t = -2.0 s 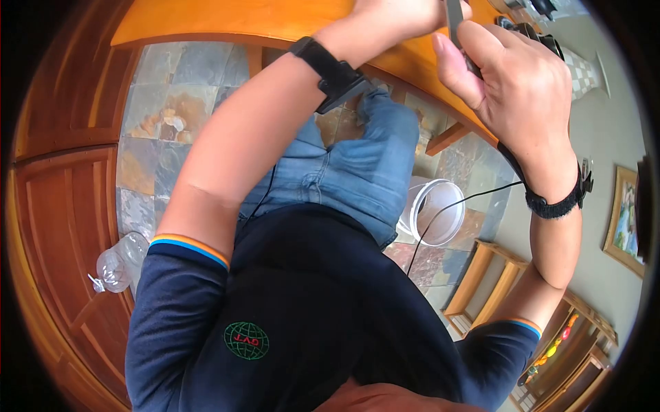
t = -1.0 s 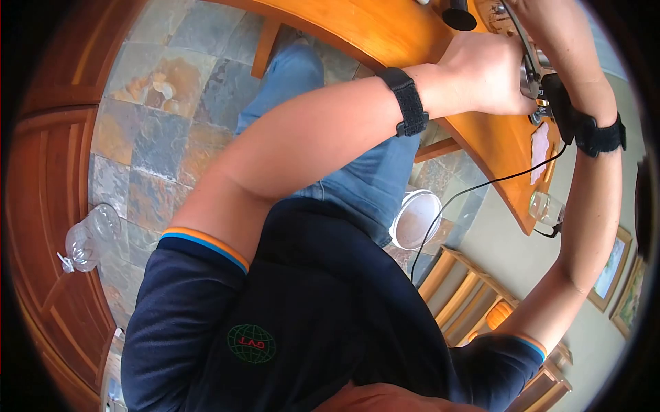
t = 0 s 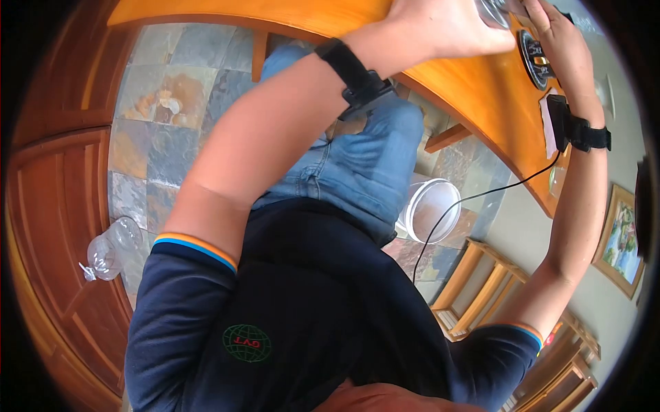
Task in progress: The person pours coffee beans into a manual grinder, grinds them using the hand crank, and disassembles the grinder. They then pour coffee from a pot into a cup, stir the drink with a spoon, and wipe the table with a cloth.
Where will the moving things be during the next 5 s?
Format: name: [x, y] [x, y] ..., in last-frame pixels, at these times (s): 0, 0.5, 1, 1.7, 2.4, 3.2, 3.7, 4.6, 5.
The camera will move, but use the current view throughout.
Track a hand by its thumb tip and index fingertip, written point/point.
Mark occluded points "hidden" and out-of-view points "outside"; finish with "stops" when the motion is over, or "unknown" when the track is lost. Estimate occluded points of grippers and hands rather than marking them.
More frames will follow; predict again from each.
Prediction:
steel manual coffee grinder: [491, 13] hidden hidden [498, 9] [509, 34] [509, 30] [502, 23] [495, 19] [492, 18]
metal grinder crank handle: [516, 8] [519, 22] [523, 53] [483, 10] outside outside outside [506, 1] [523, 21]
left hand: [509, 28]/outside [507, 32]/[499, 5] [505, 28]/[496, 0] [501, 50]/[494, 25] [514, 58]/[495, 38] [516, 59]/[489, 28] [518, 49]/[490, 12] [514, 39]/[492, 7] [512, 36]/[494, 3]
right hand: [544, 6]/[546, 21] [550, 45]/[551, 62] [530, 89]/[552, 113] [435, 45]/[488, 50] outside outside unknown

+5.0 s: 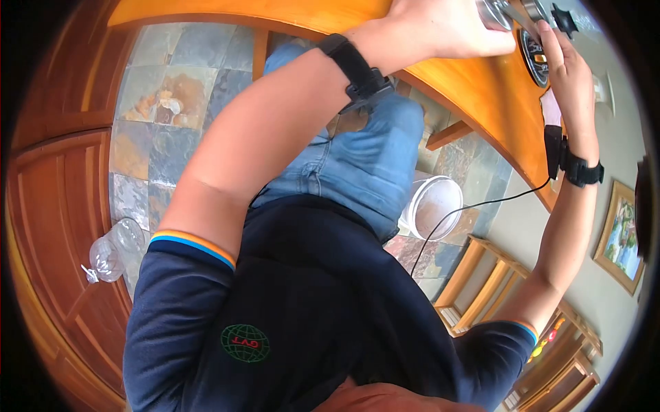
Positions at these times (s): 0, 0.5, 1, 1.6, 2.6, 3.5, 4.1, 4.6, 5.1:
steel manual coffee grinder: [492, 14] hidden hidden [491, 4] [508, 25] [496, 14] [488, 9] [481, 4] outside
metal grinder crank handle: [522, 18] [527, 48] [517, 53] [493, 22] outside [523, 6] [519, 43] [508, 44] [484, 14]
left hand: [513, 32]/[493, 0] [506, 23]/outside [504, 19]/outside [504, 22]/[487, 6] [511, 55]/[485, 19] [506, 31]/outside [497, 16]/outside [506, 19]/[496, 1] [512, 24]/[491, 3]
right hand: [545, 29]/[543, 27] [542, 71]/[548, 90] [516, 83]/[538, 109] [450, 43]/[495, 60] unknown

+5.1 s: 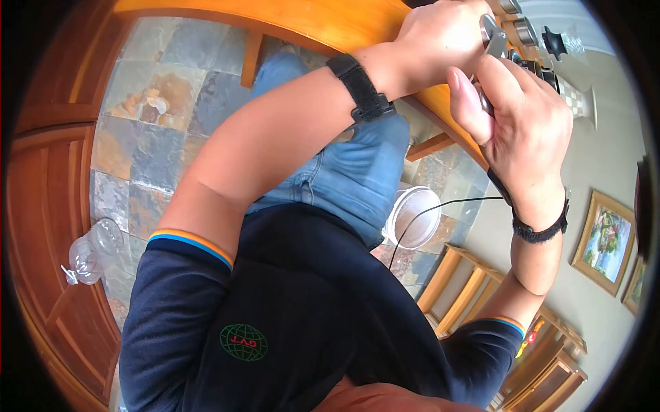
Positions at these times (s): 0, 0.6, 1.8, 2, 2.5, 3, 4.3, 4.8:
steel manual coffee grinder: [487, 30] hidden [503, 58] [502, 57] [500, 56] [491, 43] hidden hidden
metal grinder crank handle: [491, 56] [454, 22] outside outside [494, 7] [516, 46] [491, 45] [453, 17]
left hand: [509, 57]/[493, 37] [497, 62]/[489, 50] [502, 83]/[480, 49] [501, 82]/[481, 46] [501, 79]/[481, 35] [504, 62]/[489, 30] unknown
right hand: [447, 75]/[490, 94] [403, 11]/[446, 9] outside outside outside [527, 30]/[529, 32] [440, 59]/[482, 77] outside/[455, 23]

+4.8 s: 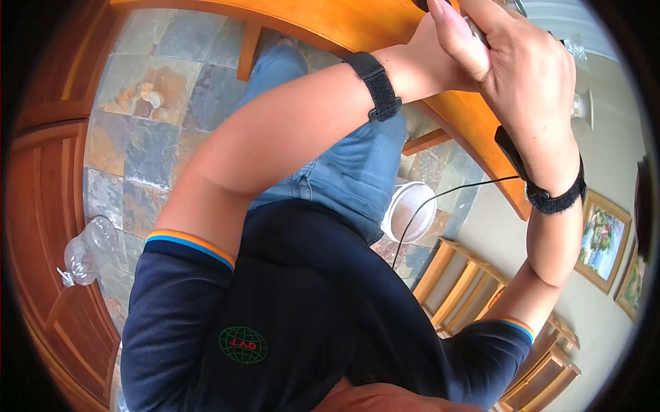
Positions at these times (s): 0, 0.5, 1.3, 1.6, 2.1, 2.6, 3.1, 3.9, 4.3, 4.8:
steel manual coffee grinder: hidden hidden [511, 63] [506, 53] [499, 47] [496, 50] [496, 46] [505, 55] [509, 59] [513, 67]
metal grinder crank handle: [477, 31] [498, 26] [515, 24] [522, 33] [521, 56] [518, 82] [515, 86] [511, 51] [508, 34] [498, 13]
right hand: [430, 9]/[477, 36] outside outside [531, 8]/[533, 18] [543, 71]/[538, 73] [513, 113]/[531, 138] [494, 110]/[521, 131] outside outside outside

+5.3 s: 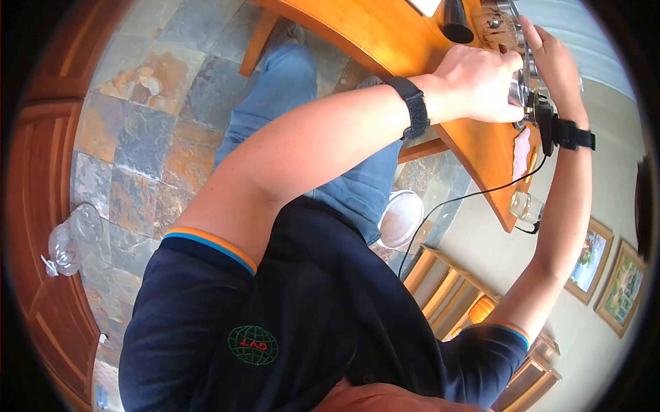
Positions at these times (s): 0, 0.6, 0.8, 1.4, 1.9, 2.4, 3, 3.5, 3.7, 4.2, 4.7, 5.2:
steel manual coffee grinder: [515, 89] [509, 78] [506, 79] hidden hidden hidden hidden [513, 88] [514, 91] [515, 89] stops
metal grinder crank handle: [526, 58] [522, 79] [520, 87] [519, 109] [518, 119] [500, 100] [513, 87] [522, 78] [520, 70] [516, 46] stops
left hand: [513, 109]/[504, 69] [518, 93]/[512, 64] [516, 91]/[511, 63] [513, 85]/[515, 64] [517, 74]/[510, 76] [530, 95]/[533, 92] [536, 91]/[540, 56] [517, 108]/[502, 82] [520, 109]/[502, 80] [512, 109]/[501, 71] stops
right hand: [525, 24]/[530, 28] [541, 91]/[536, 91] [536, 107]/[532, 112] [519, 131]/[522, 149] [495, 124]/[513, 144] [490, 86]/[504, 97] [472, 23]/[498, 38] outside/[497, 6] outside/[497, 0] outside outside/[520, 3] outside/[516, 11]

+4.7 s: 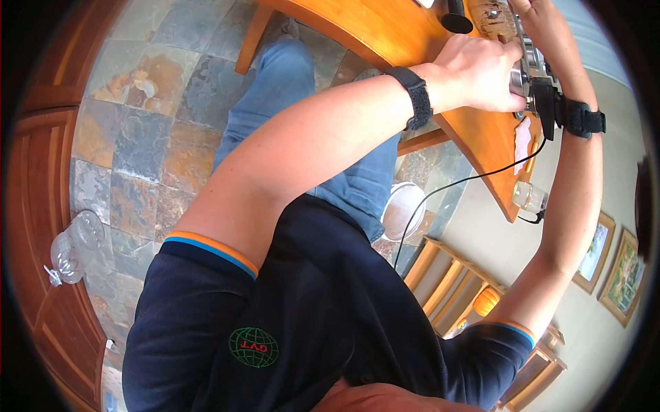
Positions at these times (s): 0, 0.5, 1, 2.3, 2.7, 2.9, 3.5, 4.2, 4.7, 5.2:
steel manual coffee grinder: [517, 79] [515, 78] [514, 77] [504, 75] [505, 79] [505, 81] [499, 82] [490, 79] [494, 82] [494, 62]
metal grinder crank handle: [520, 37] [520, 38] [523, 40] [518, 51] [519, 56] [520, 58] [513, 69] [520, 69] [511, 64] [518, 147]
left hand: [515, 100]/[502, 63] [514, 97]/[504, 61] [516, 101]/[507, 60] [512, 94]/[512, 62] [513, 99]/[512, 67] [512, 102]/[513, 69] [505, 103]/[509, 74] [498, 94]/[505, 71] [500, 97]/[507, 72] [499, 77]/[506, 52]
right hand: outside outside/[516, 3] outside/[522, 14] [535, 21]/[525, 34] [536, 28]/[527, 46] [538, 34]/[529, 47] [538, 61]/[532, 70] [553, 62]/[535, 69] [540, 62]/[522, 62] [544, 116]/[527, 126]

